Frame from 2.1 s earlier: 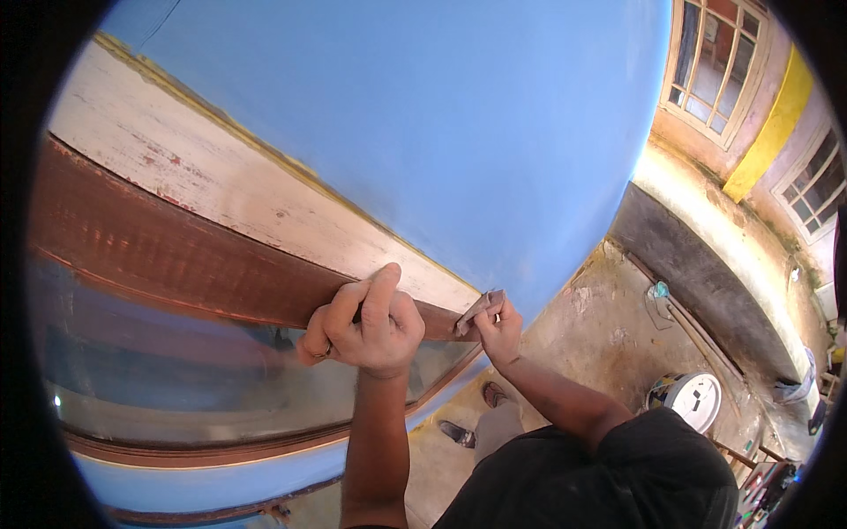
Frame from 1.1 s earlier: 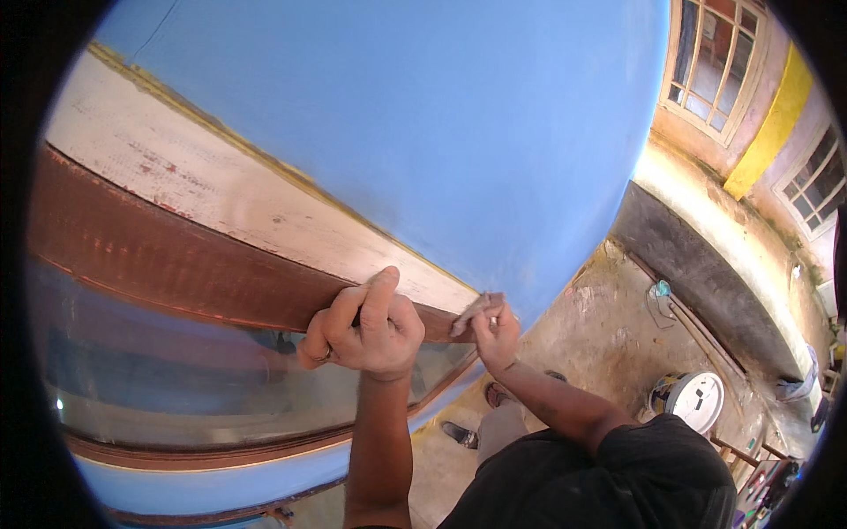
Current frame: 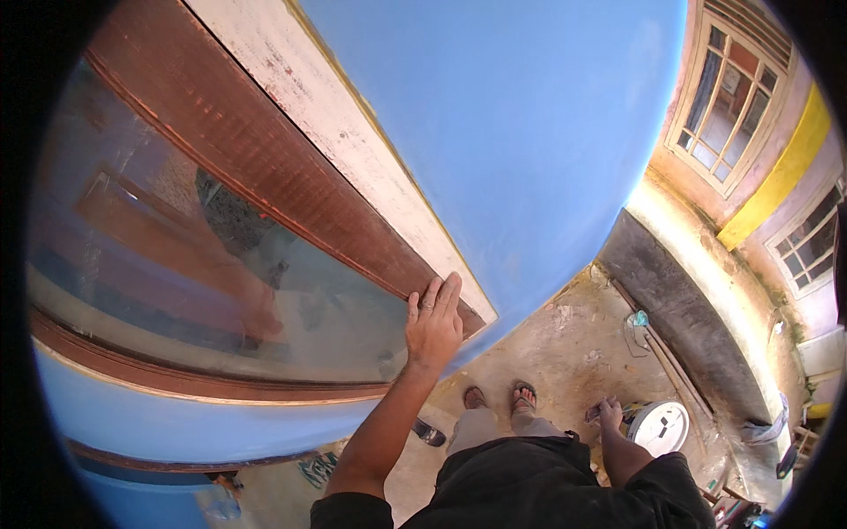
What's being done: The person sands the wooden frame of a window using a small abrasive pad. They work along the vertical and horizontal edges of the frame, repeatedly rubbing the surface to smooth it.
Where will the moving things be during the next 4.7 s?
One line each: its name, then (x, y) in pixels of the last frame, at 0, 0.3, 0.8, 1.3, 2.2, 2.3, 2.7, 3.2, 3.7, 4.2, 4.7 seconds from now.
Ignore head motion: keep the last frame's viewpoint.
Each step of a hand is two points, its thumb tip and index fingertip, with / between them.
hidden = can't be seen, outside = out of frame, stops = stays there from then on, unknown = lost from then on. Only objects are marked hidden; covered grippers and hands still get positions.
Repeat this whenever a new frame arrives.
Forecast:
small brown sandpaper pad: (596, 411) (576, 371) (537, 380) (507, 333) (509, 403) (504, 405) (496, 374) (476, 276) (474, 262) (470, 277) (470, 278)
left hand: (452, 311)/(456, 280) (470, 346)/(473, 331) (465, 464)/(465, 461) (464, 484)/(465, 482) (508, 402)/(508, 398) (503, 405)/(504, 401) (492, 375)/(486, 368) (477, 446)/(476, 443) (466, 432)/(464, 430) (393, 200)/(399, 191) (391, 196)/(397, 195)
right hand: (598, 399)/(597, 403) (570, 365)/(575, 363) (535, 374)/(532, 367) (505, 330)/(500, 329) (522, 413)/(520, 401) (510, 412)/(504, 397) (497, 380)/(501, 368) (473, 272)/(481, 273) (472, 259)/(485, 263) (468, 270)/(481, 275) (471, 268)/(480, 276)

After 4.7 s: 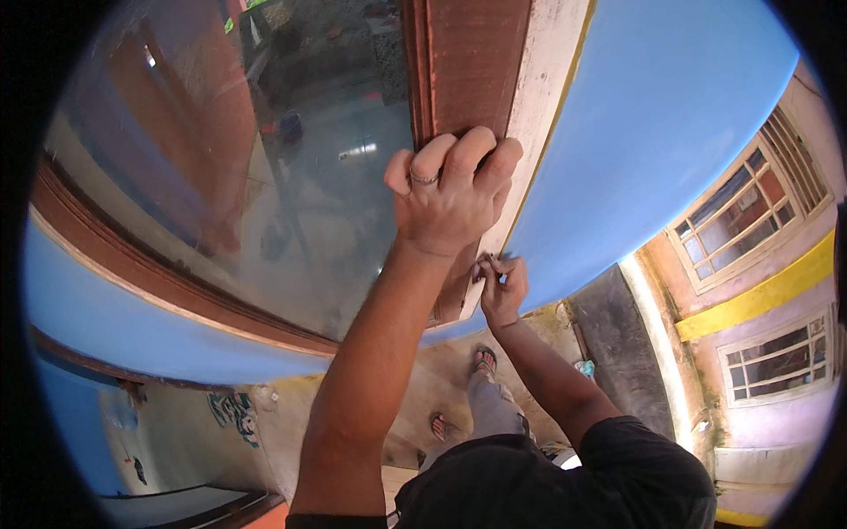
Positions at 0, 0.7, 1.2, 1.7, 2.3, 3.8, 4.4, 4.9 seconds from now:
small brown sandpaper pad: (483, 267) (483, 274) (485, 264) (484, 266) (482, 277) (488, 212) hidden hidden
left hand: (490, 152)/(504, 153) (490, 156)/(505, 160) (485, 158)/(502, 161) (484, 154)/(501, 159) (475, 157)/(499, 158) (459, 162)/(483, 154) (477, 96)/(476, 44) unknown
right hand: (487, 258)/(493, 269) (486, 265)/(493, 272) (486, 258)/(493, 266) (482, 268)/(490, 270) (479, 269)/(488, 278) (485, 208)/(494, 208) unknown

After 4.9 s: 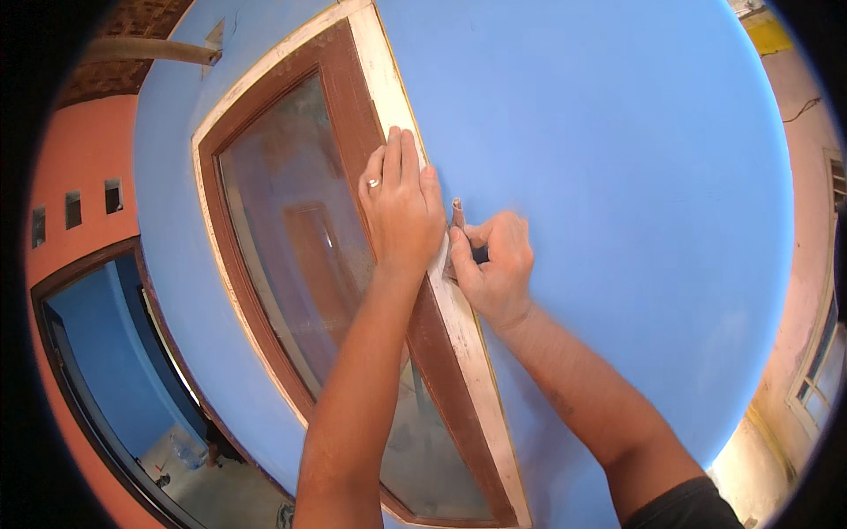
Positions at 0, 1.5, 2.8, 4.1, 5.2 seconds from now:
small brown sandpaper pad: (455, 238) (465, 231) (395, 112) (404, 103) (380, 56)
left hand: (425, 169)/(408, 134) (443, 212)/(441, 190) (403, 111)/(392, 133) (407, 105)/(405, 127) (384, 54)/(376, 75)
right hand: (458, 234)/(473, 239) (470, 222)/(481, 219) (454, 238)/(457, 226) (448, 253)/(449, 244) (441, 259)/(442, 252)

